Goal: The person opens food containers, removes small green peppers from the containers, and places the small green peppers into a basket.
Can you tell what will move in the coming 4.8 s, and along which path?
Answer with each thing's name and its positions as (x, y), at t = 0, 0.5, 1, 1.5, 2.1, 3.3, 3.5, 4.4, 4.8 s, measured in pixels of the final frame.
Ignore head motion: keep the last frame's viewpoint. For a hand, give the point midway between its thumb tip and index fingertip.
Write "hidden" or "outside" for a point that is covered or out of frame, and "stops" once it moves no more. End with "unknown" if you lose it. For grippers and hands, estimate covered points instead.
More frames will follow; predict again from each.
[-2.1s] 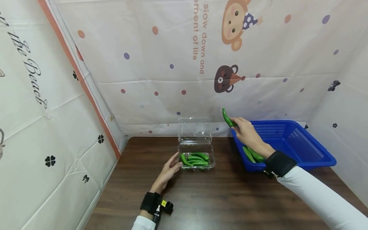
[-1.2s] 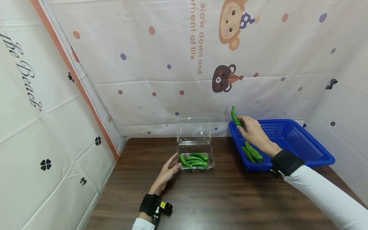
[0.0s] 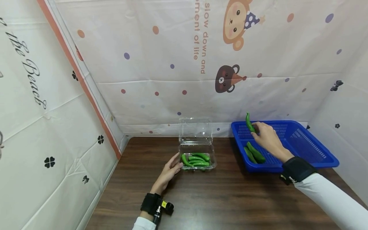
small green pepper: (250, 124) (252, 128) (254, 130) (254, 136) (255, 142) (253, 151) stops
right hand: (254, 130) (256, 134) (257, 137) (258, 144) (259, 145) (258, 154) (258, 156) (257, 143) (256, 130)

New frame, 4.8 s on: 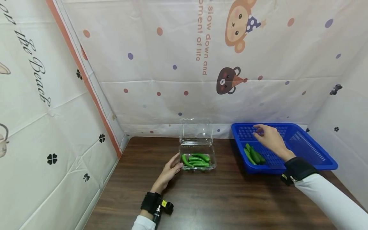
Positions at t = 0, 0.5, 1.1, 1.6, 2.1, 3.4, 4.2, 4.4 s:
right hand: (256, 131) (240, 129) (224, 136) (215, 141) (206, 148) (198, 158) stops

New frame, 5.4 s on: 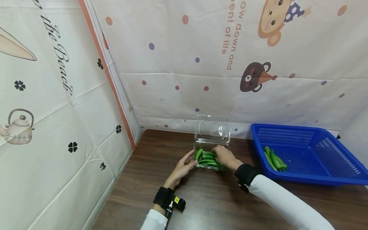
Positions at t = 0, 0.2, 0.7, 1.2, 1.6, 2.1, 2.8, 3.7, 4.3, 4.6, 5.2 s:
small green pepper: (212, 153) (211, 153) (211, 152) (211, 149) (212, 146) (213, 144) (216, 141) (219, 136) (224, 130) (228, 128) (239, 124)
small green pepper: hidden hidden (214, 162) (216, 163) (218, 163) (220, 162) (222, 158) (226, 153) (231, 148) (233, 146) (242, 143)
right hand: (215, 158) (214, 157) (213, 155) (214, 151) (215, 149) (216, 146) (218, 144) (221, 138) (226, 132) (228, 130) (239, 126)

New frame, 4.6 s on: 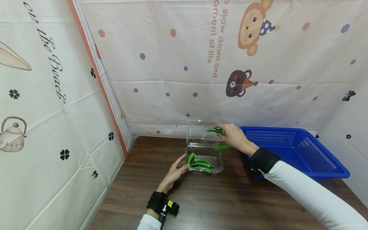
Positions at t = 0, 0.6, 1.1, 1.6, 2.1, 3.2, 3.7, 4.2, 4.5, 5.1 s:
small green pepper: (216, 130) (226, 126) (232, 125) (240, 121) (249, 119) (264, 126) (264, 132) (262, 143) (261, 148) (261, 155)
small green pepper: (222, 148) (230, 144) (234, 143) (243, 140) (252, 137) (266, 144) (266, 150) (266, 158) (265, 161) (264, 163)
right hand: (217, 133) (227, 128) (233, 127) (241, 123) (251, 120) (267, 128) (268, 136) (267, 148) (265, 152) (264, 156)

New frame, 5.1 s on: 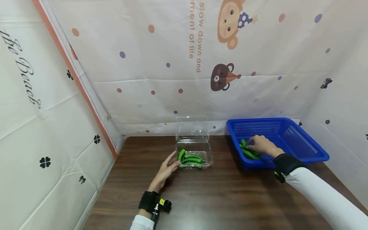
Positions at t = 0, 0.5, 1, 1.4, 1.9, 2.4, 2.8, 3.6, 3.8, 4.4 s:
right hand: (250, 148) (251, 144) (245, 115) (232, 108) (217, 109) (207, 110) (198, 111) (195, 122) (194, 125) (192, 135)

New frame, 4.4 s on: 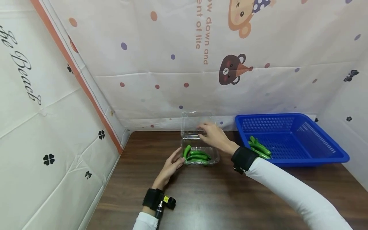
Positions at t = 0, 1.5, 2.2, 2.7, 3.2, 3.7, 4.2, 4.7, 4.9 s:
right hand: (198, 133) (195, 152) (196, 158) (198, 158) (197, 153) (198, 157) (198, 161) stops

